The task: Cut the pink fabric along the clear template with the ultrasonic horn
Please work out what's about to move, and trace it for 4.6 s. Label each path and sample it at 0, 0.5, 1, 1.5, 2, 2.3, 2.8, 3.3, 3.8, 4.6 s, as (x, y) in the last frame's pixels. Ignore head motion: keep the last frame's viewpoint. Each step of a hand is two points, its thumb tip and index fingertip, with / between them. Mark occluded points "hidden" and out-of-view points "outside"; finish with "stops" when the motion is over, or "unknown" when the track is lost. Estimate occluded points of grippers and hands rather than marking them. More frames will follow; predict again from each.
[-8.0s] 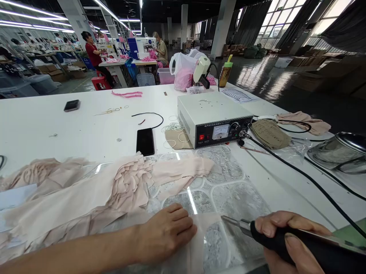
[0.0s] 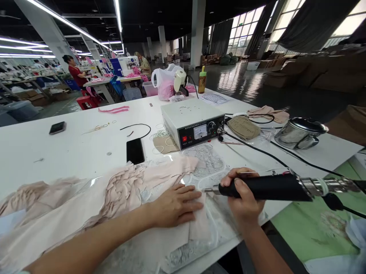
black handheld ultrasonic horn: (274, 187) (328, 239) (324, 244) (313, 248) (310, 246) (312, 246) (311, 246) (310, 244) (307, 241) (294, 235)
sheer pale pink fabric piece: (186, 227) (178, 228) (178, 224) (177, 227) (177, 227) (178, 227) (177, 227) (177, 227) (177, 228) (176, 230)
left hand: (196, 217)/(201, 206) (202, 209)/(209, 208) (203, 206)/(204, 209) (206, 214)/(208, 218) (207, 215)/(206, 217) stops
right hand: (238, 180)/(242, 178) (290, 220)/(285, 213) (286, 222)/(281, 214) (286, 228)/(282, 220) (287, 227)/(283, 223) (287, 226)/(283, 220) (286, 225)/(282, 219) (286, 225)/(283, 219) (286, 225)/(283, 220) (278, 222)/(277, 219)

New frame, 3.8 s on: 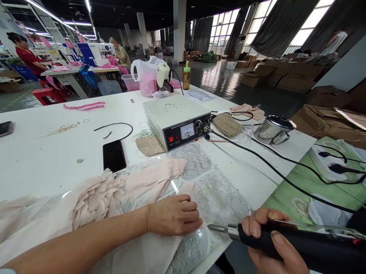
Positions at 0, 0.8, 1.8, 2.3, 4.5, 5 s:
black handheld ultrasonic horn: (297, 244) (286, 240) (280, 242) (296, 248) hidden hidden
sheer pale pink fabric piece: (167, 244) (167, 246) (166, 249) (167, 244) (165, 254) (165, 254)
left hand: (200, 223)/(197, 222) (199, 224)/(196, 223) (199, 224)/(195, 222) (199, 223)/(198, 222) (193, 228)/(201, 223) (194, 230)/(201, 224)
right hand: (278, 229)/(274, 223) (271, 227)/(268, 223) (264, 228)/(265, 229) (268, 230)/(266, 228) unknown

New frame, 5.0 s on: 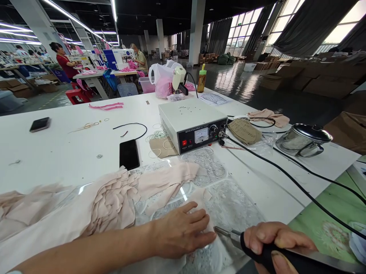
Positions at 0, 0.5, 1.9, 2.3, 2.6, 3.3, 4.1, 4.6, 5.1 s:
black handheld ultrasonic horn: hidden hidden (312, 262) (309, 261) (295, 249) (271, 229) hidden hidden hidden
sheer pale pink fabric piece: (174, 260) (175, 261) (191, 246) (197, 242) (193, 245) (190, 249) (194, 251) (198, 265) (201, 264)
left hand: (205, 241)/(213, 235) (202, 240)/(213, 234) (199, 236)/(214, 233) (200, 232)/(210, 226) (196, 236)/(208, 226) (196, 237)/(207, 227) (194, 241)/(203, 235) (197, 256)/(202, 251) (195, 256)/(204, 252)

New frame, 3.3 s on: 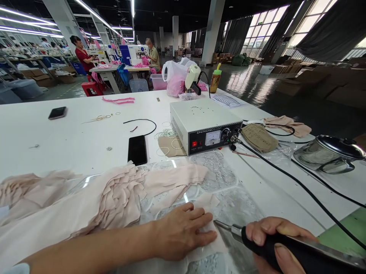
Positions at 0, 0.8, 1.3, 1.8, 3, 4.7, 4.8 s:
black handheld ultrasonic horn: (295, 252) hidden hidden hidden outside outside outside
sheer pale pink fabric piece: (194, 255) (199, 258) (203, 273) (206, 273) (203, 272) (204, 269) (205, 268)
left hand: (201, 242)/(213, 235) (200, 248)/(210, 243) (202, 264)/(208, 260) (200, 263)/(210, 260) (208, 256)/(214, 254) (205, 254)/(213, 249) (206, 254)/(214, 250)

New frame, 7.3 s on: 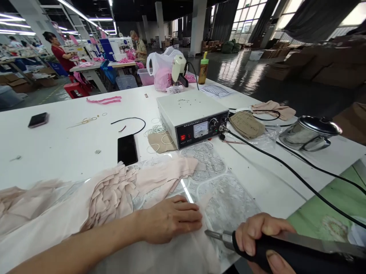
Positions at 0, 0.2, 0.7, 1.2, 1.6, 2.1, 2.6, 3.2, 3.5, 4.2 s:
black handheld ultrasonic horn: (286, 255) (300, 250) (294, 242) (297, 243) (297, 249) (289, 239) (282, 230) (272, 232) (268, 230) (279, 236)
sheer pale pink fabric piece: (183, 250) (187, 244) (187, 243) (190, 242) (190, 245) (189, 246) (186, 247) (183, 249) stops
left hand: (191, 228)/(203, 229) (192, 228)/(202, 229) (195, 228)/(204, 229) (197, 231)/(203, 230) (198, 232)/(203, 231) (198, 234)/(202, 232) stops
right hand: (275, 242)/(271, 235) (275, 230)/(273, 227) (271, 226)/(268, 223) (268, 222)/(266, 218) (275, 232)/(273, 228) unknown

